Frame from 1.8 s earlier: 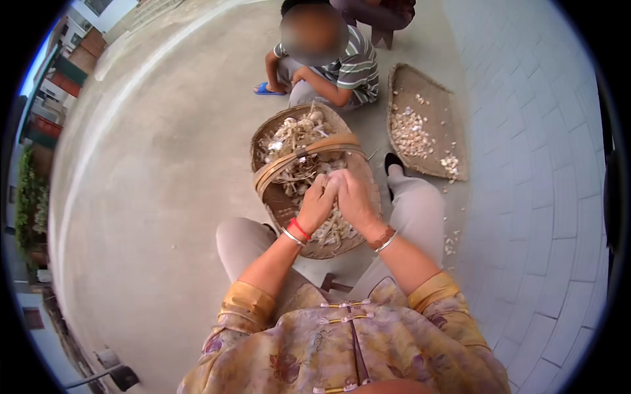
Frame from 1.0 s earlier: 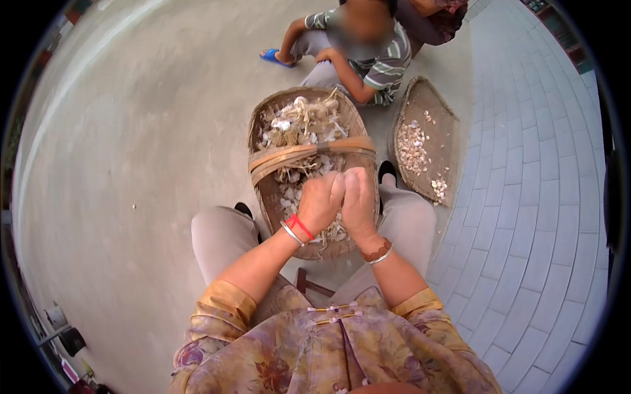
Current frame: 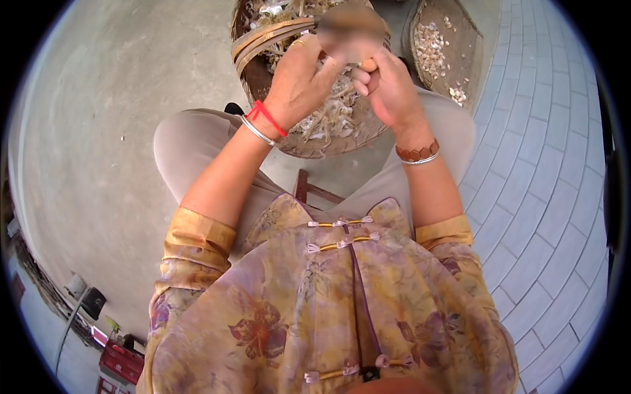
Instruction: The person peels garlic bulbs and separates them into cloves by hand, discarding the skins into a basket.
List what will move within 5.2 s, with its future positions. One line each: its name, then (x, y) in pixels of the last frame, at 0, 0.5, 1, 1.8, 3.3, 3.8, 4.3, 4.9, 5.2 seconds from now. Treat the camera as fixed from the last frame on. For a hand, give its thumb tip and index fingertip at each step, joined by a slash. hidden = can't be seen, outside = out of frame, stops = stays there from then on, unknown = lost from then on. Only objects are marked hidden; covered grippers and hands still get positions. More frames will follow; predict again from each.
garlic bulb: (365, 65) (373, 61) (353, 49) (348, 48) (362, 43) (354, 55) (343, 58) (363, 49) (362, 54)
left hand: (344, 55)/(339, 41) (357, 50)/(354, 60) (356, 49)/(344, 64) (336, 36)/(342, 56) (350, 43)/(353, 38) (346, 56)/(337, 64) (349, 66)/(334, 70) (359, 51)/(358, 58) (354, 43)/(354, 54)
right hand: (377, 46)/(361, 52) (380, 44)/(370, 47) (360, 50)/(349, 47) (366, 43)/(351, 44) (380, 37)/(359, 39) (361, 47)/(353, 55) (354, 55)/(351, 60) (367, 48)/(364, 56) (368, 44)/(365, 52)

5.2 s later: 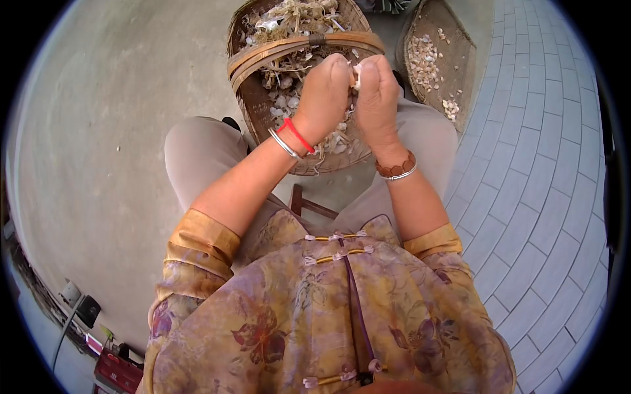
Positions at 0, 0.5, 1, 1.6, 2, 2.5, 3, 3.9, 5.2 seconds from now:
garlic bulb: (356, 75) (377, 73) (368, 74) (355, 76) (377, 78) (382, 86) (371, 85) (366, 78) (369, 91)
orange-tinted garlic clove: hidden (345, 80) (344, 81) (342, 81) (341, 81) (337, 95) (333, 90) hidden hidden
left hand: (349, 64)/(348, 74) (344, 60)/(356, 76) (367, 83)/(361, 84) (356, 78)/(348, 82) (335, 52)/(354, 81) (340, 62)/(360, 78) (340, 60)/(348, 82) (354, 66)/(353, 79) (355, 84)/(343, 81)
right hand: (362, 65)/(359, 72) (388, 56)/(375, 67) (380, 63)/(367, 75) (360, 72)/(357, 80) (386, 62)/(375, 70) (359, 78)/(355, 76) (350, 86)/(344, 74) (365, 84)/(357, 72) (352, 93)/(351, 84)

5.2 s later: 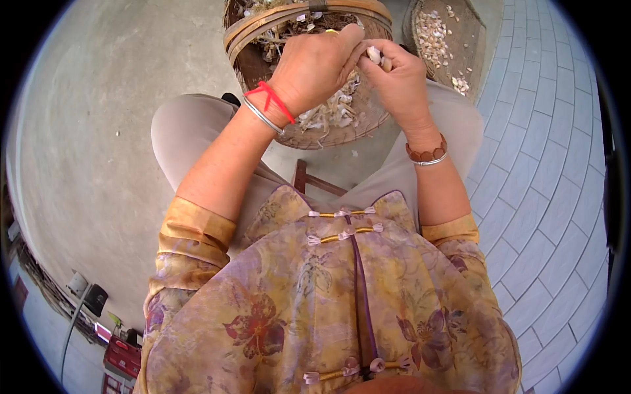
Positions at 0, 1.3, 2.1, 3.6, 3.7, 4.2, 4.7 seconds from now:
garlic bulb: (377, 56) (369, 42) (378, 52) (371, 43) (371, 43) (367, 48) (366, 50)
right hand: (357, 59)/(357, 50) (377, 41)/(369, 46) (364, 53)/(363, 45) (374, 43)/(358, 35) (372, 45)/(356, 36) (375, 46)/(355, 40) (376, 46)/(356, 41)

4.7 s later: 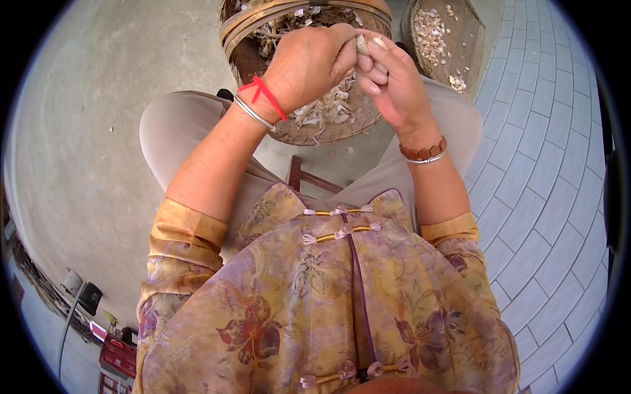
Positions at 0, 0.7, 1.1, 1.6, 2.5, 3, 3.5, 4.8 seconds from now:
left hand: (355, 42)/(347, 42) (349, 35)/(334, 41) (364, 32)/(363, 48) (381, 66)/(372, 62) (357, 31)/(351, 46) (363, 50)/(348, 55) (356, 42)/(347, 50) (317, 20)/(347, 32)
right hand: (376, 40)/(356, 35) (378, 40)/(358, 32) (379, 42)/(363, 30) (379, 37)/(362, 27) (378, 40)/(364, 34) (380, 41)/(372, 35) (382, 41)/(374, 32) (468, 45)/(455, 39)

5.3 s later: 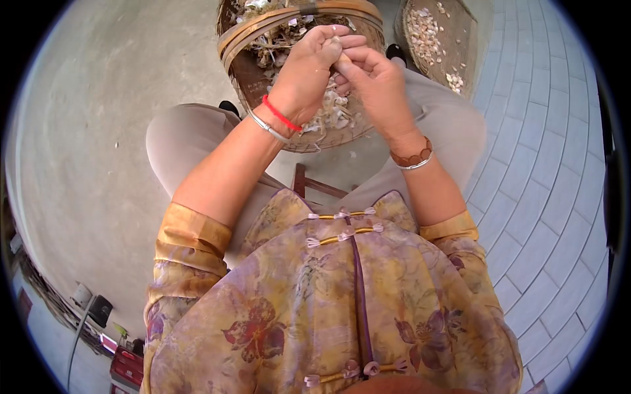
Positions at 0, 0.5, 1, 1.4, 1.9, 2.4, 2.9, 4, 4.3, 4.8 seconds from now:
orange-tinted garlic clove: (338, 52) (350, 48) (346, 52) (345, 47) (360, 34) (341, 40) (351, 49) stops
left hand: (342, 39)/(347, 32) (334, 35)/(344, 39) (340, 38)/(338, 47) (336, 35)/(332, 42) (345, 54)/(341, 58) (344, 47)/(330, 48) (345, 59)/(334, 58) (349, 54)/(335, 58) (341, 46)/(333, 50) (340, 52)/(329, 56)
right hand: (341, 63)/(335, 57) (358, 52)/(353, 48) (348, 54)/(342, 40) (350, 51)/(338, 39) (370, 31)/(359, 30) (352, 41)/(343, 34) (361, 41)/(358, 39) (360, 44)/(346, 44) (362, 46)/(347, 40) (349, 56)/(346, 41)

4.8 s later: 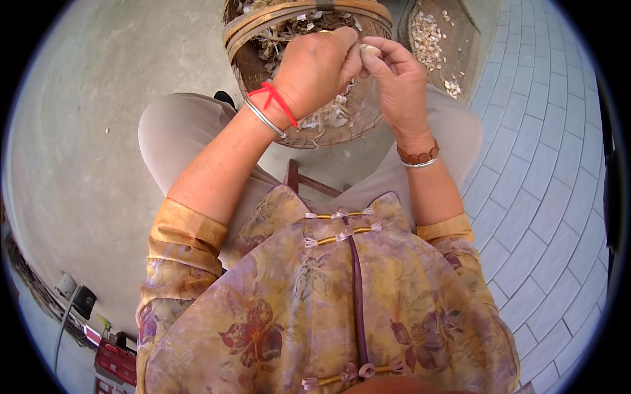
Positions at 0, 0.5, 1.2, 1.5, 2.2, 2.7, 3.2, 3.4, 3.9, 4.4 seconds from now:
left hand: (356, 50)/(344, 52) (359, 53)/(345, 57) (362, 51)/(355, 63) (363, 50)/(353, 58) (360, 39)/(352, 49) (349, 65)/(346, 49) (352, 75)/(341, 72) (327, 17)/(337, 11) (311, 56)/(352, 56) (287, 75)/(309, 68)
right hand: (364, 54)/(362, 39) (367, 59)/(370, 41) (367, 60)/(364, 40) (379, 57)/(373, 37) (377, 46)/(363, 36) (396, 49)/(394, 57) (451, 63)/(433, 54) (431, 58)/(399, 39) (332, 85)/(334, 51) (426, 110)/(390, 53)

